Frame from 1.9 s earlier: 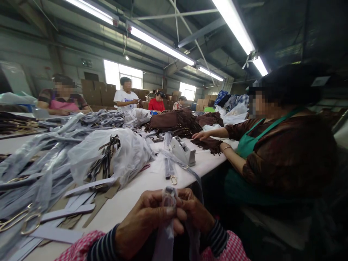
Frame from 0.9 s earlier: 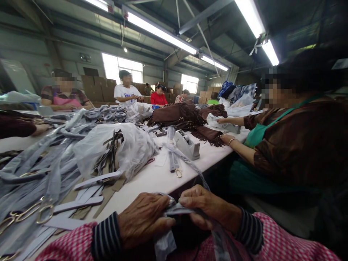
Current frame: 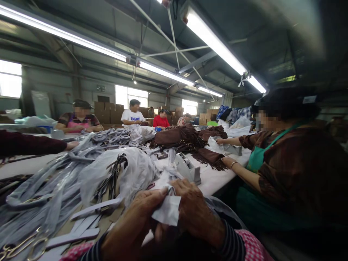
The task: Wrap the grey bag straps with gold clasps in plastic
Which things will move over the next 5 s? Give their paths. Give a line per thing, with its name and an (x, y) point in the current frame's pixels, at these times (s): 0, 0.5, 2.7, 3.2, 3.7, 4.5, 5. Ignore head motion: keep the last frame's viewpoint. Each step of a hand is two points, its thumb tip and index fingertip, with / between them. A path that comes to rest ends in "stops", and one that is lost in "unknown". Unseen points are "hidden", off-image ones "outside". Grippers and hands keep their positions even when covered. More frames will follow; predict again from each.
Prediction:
grey strap with gold clasps in plastic sleeve: (170, 199) (157, 185) (166, 207) (158, 189) (163, 188) (153, 210) hidden
left hand: (171, 187)/(169, 221) (153, 150)/(155, 158) (166, 213)/(159, 222) (156, 170)/(159, 181) (163, 201)/(168, 200) (154, 225)/(148, 220) unknown
right hand: (178, 196)/(169, 191) (163, 205)/(160, 212) (189, 199)/(188, 195) unknown

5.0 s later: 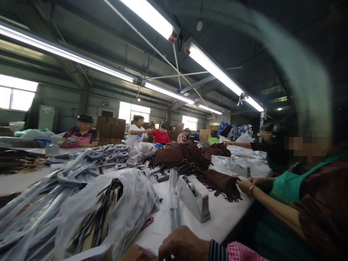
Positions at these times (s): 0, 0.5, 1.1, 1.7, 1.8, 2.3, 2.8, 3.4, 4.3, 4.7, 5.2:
grey strap with gold clasps in plastic sleeve: hidden hidden outside (152, 252) (149, 253) (152, 247) outside outside hidden hidden (138, 235)
white and brown cardboard strip: (87, 254) (87, 254) (87, 254) (87, 254) (87, 254) (87, 254) (87, 254) (87, 254) outside (109, 259) (175, 256)
right hand: outside outside outside/(150, 257) outside/(150, 252) outside/(151, 254) (181, 225)/(178, 215) (193, 216)/(192, 220) (164, 231)/(164, 235) (90, 255)/(90, 257) (99, 251)/(100, 251) (177, 257)/outside

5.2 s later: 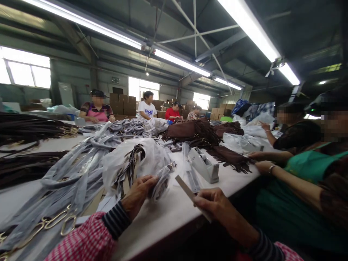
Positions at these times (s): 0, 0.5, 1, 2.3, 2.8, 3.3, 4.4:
grey strap with gold clasps in plastic sleeve: (162, 183) (169, 189) (167, 188) (165, 192) (165, 190) (166, 187) (160, 185)
white and brown cardboard strip: (192, 197) (181, 202) (173, 195) hidden hidden hidden hidden
left hand: (161, 175)/(162, 185) (170, 181)/(171, 191) (172, 180)/(167, 191) (168, 197)/(167, 191) unknown
right hand: (194, 199)/(200, 209) (177, 200)/(180, 208) (180, 201)/(173, 203) (171, 196)/(174, 194) unknown

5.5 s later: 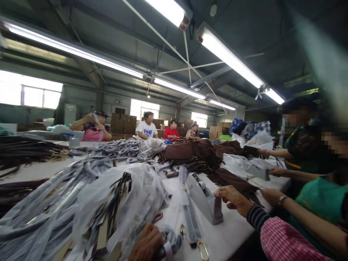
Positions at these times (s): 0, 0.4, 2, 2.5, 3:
grey strap with gold clasps in plastic sleeve: (169, 243) (167, 238) (156, 231) (148, 241) outside
white and brown cardboard strip: (169, 250) (166, 242) (154, 227) (149, 239) hidden
left hand: (163, 236)/(161, 250) (160, 243)/(157, 244) unknown
right hand: (216, 195)/(218, 197) (219, 194)/(220, 197) (157, 225)/(162, 232) (158, 243)/(151, 240) outside

